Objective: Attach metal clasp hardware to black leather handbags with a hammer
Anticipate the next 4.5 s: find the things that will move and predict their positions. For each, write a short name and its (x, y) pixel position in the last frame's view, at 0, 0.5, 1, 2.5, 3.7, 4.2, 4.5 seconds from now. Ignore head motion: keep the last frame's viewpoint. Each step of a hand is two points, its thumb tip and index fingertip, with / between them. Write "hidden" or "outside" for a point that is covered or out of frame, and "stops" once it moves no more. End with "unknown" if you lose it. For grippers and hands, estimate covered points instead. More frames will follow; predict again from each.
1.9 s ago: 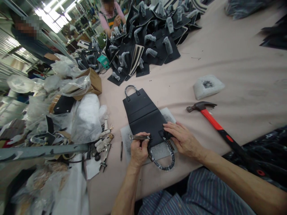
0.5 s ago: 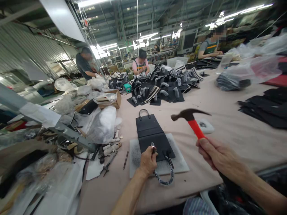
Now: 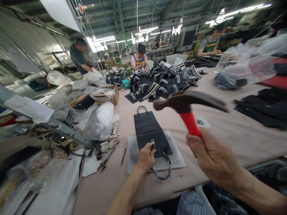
red and black claw hammer: (196, 136) (181, 153) (198, 153) stops
flat steel pronged punch: (153, 144) (153, 148) (153, 146) (147, 147) (148, 148) (149, 147) (151, 148)
right hand: (184, 144)/(186, 151) (184, 149)/(190, 156) (193, 152)/(194, 152) (173, 151)/(165, 145) stops

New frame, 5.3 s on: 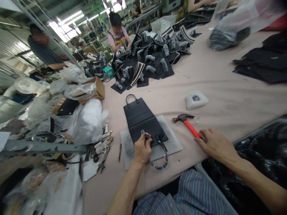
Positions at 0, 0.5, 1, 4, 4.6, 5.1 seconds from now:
red and black claw hammer: (197, 136) (191, 117) (194, 126) (188, 125) stops
flat steel pronged punch: (145, 135) (147, 133) (148, 132) hidden (112, 161) (112, 161)
thin dark metal punch: (120, 152) (120, 152) (120, 152) (115, 147) (141, 136) (142, 136)
left hand: (148, 139)/(150, 136) (149, 140)/(151, 137) (149, 140)/(151, 138) (119, 148)/(115, 152) (143, 136)/(144, 136) (143, 137)/(146, 137)
right hand: (197, 137)/(199, 134) (188, 121)/(188, 128) (174, 131)/(179, 138) (163, 143)/(155, 137) stops

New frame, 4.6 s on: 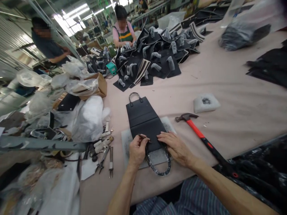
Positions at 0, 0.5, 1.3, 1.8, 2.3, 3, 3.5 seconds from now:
red and black claw hammer: (200, 135) (200, 135) (200, 135) (200, 135) (200, 135) (187, 136) (179, 150)
thin dark metal punch: (143, 138) (145, 138) (146, 138) (146, 138) (149, 140) (148, 140) (149, 143)
left hand: (146, 138)/(146, 138) (146, 140)/(149, 140) (147, 139)/(149, 140) (148, 139)/(149, 140) (150, 142)/(153, 142) stops
right hand: (170, 147)/(157, 141) (169, 147)/(157, 141) (170, 147)/(158, 142) (171, 148)/(158, 142) (188, 136)/(183, 129) (181, 142)/(187, 147) (176, 150)/(185, 156)

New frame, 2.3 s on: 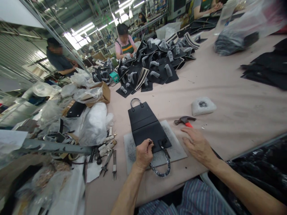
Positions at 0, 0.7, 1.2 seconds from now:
red and black claw hammer: (191, 127) (181, 137) (174, 149)
right hand: (185, 139)/(181, 132) (174, 142)/(181, 147) (171, 149)/(179, 155)

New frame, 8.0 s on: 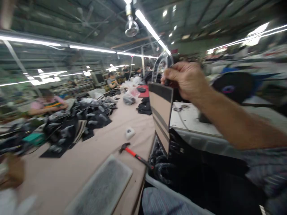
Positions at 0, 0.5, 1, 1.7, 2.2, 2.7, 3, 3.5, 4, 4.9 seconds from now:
black handbag panel with metal clasp: (161, 117) (74, 139) (83, 181) (94, 179) (94, 178) (94, 176) (93, 176) (95, 173) stops
white-taped two-prong tool: hidden outside outside outside outside outside outside (97, 179) stops
right hand: (163, 73)/(166, 78) (36, 55)/(26, 72) (108, 177)/(107, 175) (120, 185)/(115, 181) (119, 185)/(114, 181) (119, 183)/(113, 178) (120, 182)/(116, 173) (120, 182)/(115, 172) (120, 181)/(116, 172) (123, 178)/(116, 173)

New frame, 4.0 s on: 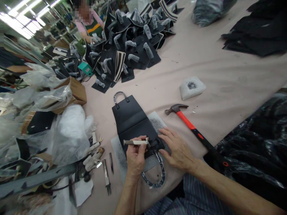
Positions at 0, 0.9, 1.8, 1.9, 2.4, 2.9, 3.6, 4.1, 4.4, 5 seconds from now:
black handbag panel with metal clasp: (133, 125) (132, 126) (127, 128) (127, 127) (127, 125) (125, 128) (122, 124) (126, 118) stops
white-taped two-prong tool: (136, 142) (135, 141) (127, 142) (127, 142) (126, 139) (125, 141) (128, 130) (127, 127) (129, 126) (129, 126)
left hand: (144, 143)/(141, 141) (142, 142)/(140, 139) (133, 142)/(132, 140) (133, 143)/(132, 140) (132, 139)/(133, 139) (130, 140)/(132, 139) (134, 131)/(135, 130) (132, 126)/(133, 127) (134, 127)/(135, 127) (134, 128)/(135, 127)
right hand: (162, 149)/(158, 137) (167, 150)/(158, 139) (151, 151)/(151, 147) (152, 150)/(150, 146) (150, 149)/(148, 147) (150, 150)/(147, 145) (149, 148)/(145, 141) (152, 144)/(145, 136) stops

